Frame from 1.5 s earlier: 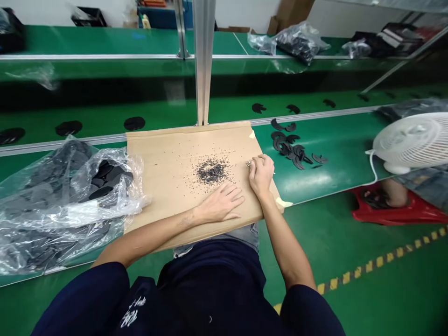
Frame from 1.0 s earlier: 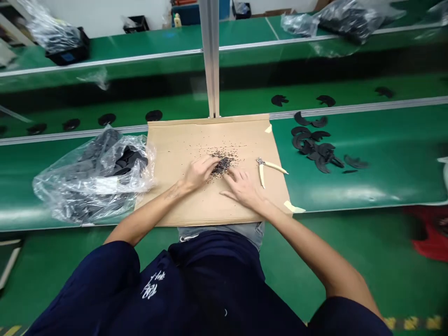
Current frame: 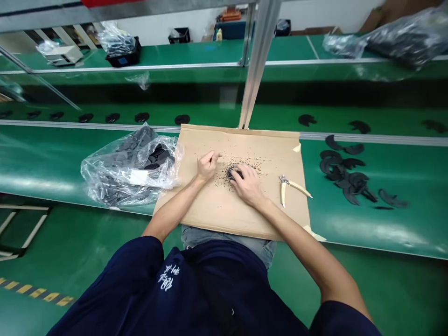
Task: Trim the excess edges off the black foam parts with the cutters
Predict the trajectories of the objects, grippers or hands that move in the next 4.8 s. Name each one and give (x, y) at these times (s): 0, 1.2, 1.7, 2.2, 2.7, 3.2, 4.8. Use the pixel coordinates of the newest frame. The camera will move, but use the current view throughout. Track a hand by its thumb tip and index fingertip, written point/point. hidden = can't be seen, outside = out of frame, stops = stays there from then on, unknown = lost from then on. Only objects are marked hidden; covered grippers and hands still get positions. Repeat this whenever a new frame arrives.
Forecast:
curved black foam part: (307, 119) (307, 119) (293, 129) (272, 145) (242, 202) (234, 206) (234, 206)
stack of black foam pieces: hidden hidden (166, 153) (167, 155) (183, 161) hidden hidden
left hand: (218, 150)/(221, 158) (212, 174)/(219, 179) (164, 153)/(166, 153) (165, 160)/(164, 149) (175, 159)/(176, 155) (197, 175)/(202, 176) unknown
right hand: (232, 178)/(230, 172) (315, 132)/(319, 124) unknown

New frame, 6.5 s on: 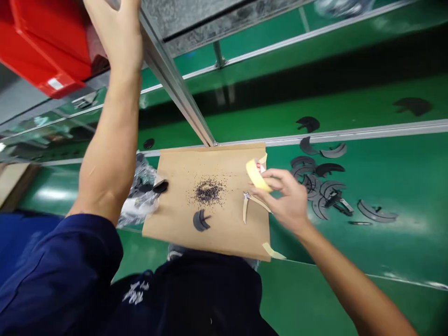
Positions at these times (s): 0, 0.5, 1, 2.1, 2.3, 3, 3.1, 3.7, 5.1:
yellow masking tape roll: (258, 175) (168, 209) (169, 227) (169, 212) (171, 207) (174, 201) (179, 200) (214, 167) (169, 223)
left hand: outside (159, 217)/(159, 214) (155, 226)/(163, 225) (167, 210)/(176, 200) (169, 204)/(176, 195) (168, 197)/(178, 197) (171, 199)/(181, 199) (187, 202)/(191, 204) (163, 192)/(169, 193)
right hand: (249, 187)/(260, 175) (170, 219)/(169, 216) (165, 232)/(167, 217) (165, 206)/(170, 207) (168, 200)/(173, 200) (173, 190)/(175, 184) (177, 187)/(178, 190) (202, 144)/(206, 153) (171, 219)/(161, 221)

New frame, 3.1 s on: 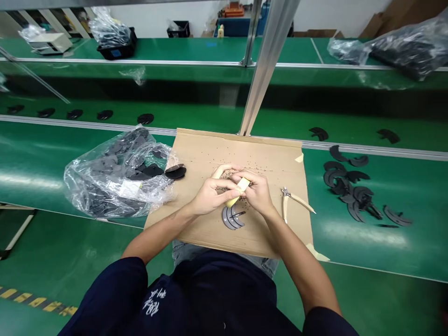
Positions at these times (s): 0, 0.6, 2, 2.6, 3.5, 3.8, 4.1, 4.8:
yellow masking tape roll: (238, 192) (284, 158) (225, 222) (242, 220) (254, 216) (239, 218) (235, 188) (228, 191)
left hand: (240, 189)/(243, 192) (237, 197)/(235, 200) (250, 178)/(252, 181) (253, 181)/(262, 171) (245, 202)/(234, 212) (233, 208)/(219, 215) (235, 192)/(226, 184) (238, 178)/(246, 169)
right hand: (232, 176)/(229, 181) (285, 127)/(271, 141) (222, 217)/(214, 218) (248, 191)/(245, 196) (246, 197)/(238, 197) (234, 205)/(232, 200) (241, 187)/(241, 195) (234, 181)/(233, 177)

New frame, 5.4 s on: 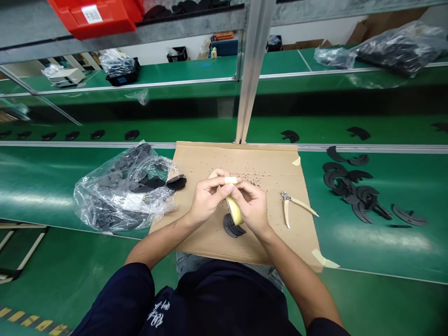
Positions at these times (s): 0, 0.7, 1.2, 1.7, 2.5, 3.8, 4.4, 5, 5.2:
cream-handled cutters: (292, 204) (292, 204) (292, 204) (292, 204) (292, 204) (252, 204) (241, 192) (244, 187) (244, 191)
yellow masking tape roll: (234, 210) (244, 233) (212, 188) (204, 217) (274, 219) (307, 237) (295, 228) (255, 202) (252, 206)
left hand: (232, 184)/(238, 177) (228, 196)/(231, 193) (184, 131)/(191, 138) (198, 122)/(206, 128) (252, 195)/(263, 196) (260, 200)/(257, 191) (242, 190)/(244, 187) (244, 184)/(244, 185) (245, 188)/(244, 184)
right hand: (226, 186)/(228, 194) (219, 187)/(226, 201) (171, 140)/(197, 164) (172, 254)/(190, 265) (259, 205)/(275, 222) (294, 227)/(314, 220) (282, 227)/(285, 233) (250, 214)/(249, 214) (244, 217)/(245, 218)

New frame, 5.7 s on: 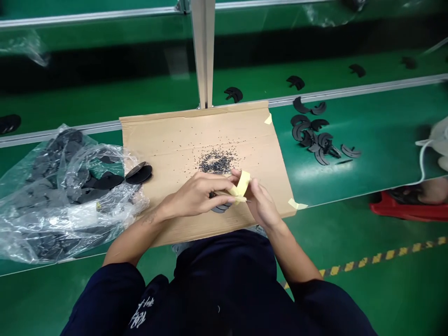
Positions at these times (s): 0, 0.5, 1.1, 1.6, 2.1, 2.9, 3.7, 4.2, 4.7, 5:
cream-handled cutters: (227, 195) (224, 179) (224, 184) (225, 189) (219, 180) (248, 216) (246, 193) (233, 184) (219, 169) (227, 169)
yellow masking tape roll: (242, 185) (255, 166) (294, 161) (267, 170) (256, 200) (249, 194) (248, 221) (256, 188) (259, 212) (251, 228)
left hand: (237, 198)/(237, 199) (236, 191)/(234, 189) (233, 186)/(228, 187) (235, 188)/(240, 180) (231, 180)/(232, 178) (238, 215)/(246, 215) (237, 197)/(237, 196) (239, 211)/(245, 215) (236, 195)/(237, 196) (240, 201)/(242, 202)
right hand: (253, 177)/(228, 174) (258, 172)/(244, 159) (280, 185)/(271, 176) (254, 201)/(243, 197) (245, 246)/(223, 221) (278, 185)/(238, 180) (277, 240)/(235, 228) (293, 211)/(254, 194) (289, 222)/(257, 227) (249, 207)/(257, 201)

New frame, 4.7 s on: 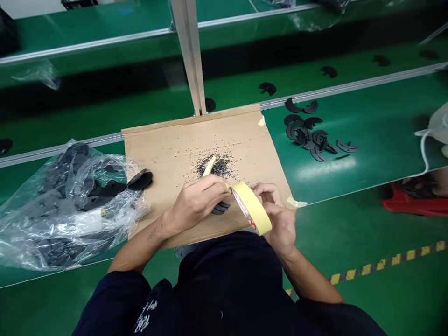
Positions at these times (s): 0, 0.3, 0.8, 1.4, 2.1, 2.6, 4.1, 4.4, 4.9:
cream-handled cutters: (210, 169) (216, 168) (228, 182) (216, 168) (229, 166) (215, 166) (207, 187) (213, 188) (201, 194)
yellow masking tape roll: (251, 208) (245, 224) (250, 222) (235, 191) (247, 180) (243, 181) (233, 180) (237, 180) (235, 185)
left hand: (228, 193)/(230, 194) (232, 198)/(233, 199) (233, 207)/(241, 201) (232, 193)/(228, 193) (238, 188)/(235, 186) (234, 194)/(237, 189) (207, 172)/(213, 171) (217, 181)/(218, 177) (226, 193)/(225, 188)
right hand: (277, 214)/(251, 223) (241, 203)/(250, 198) (243, 197)/(241, 196) (226, 196)/(234, 178) (241, 188)/(228, 191) (239, 177)/(228, 175) (222, 197)/(218, 192) (231, 188)/(227, 185) (227, 189)/(220, 169)

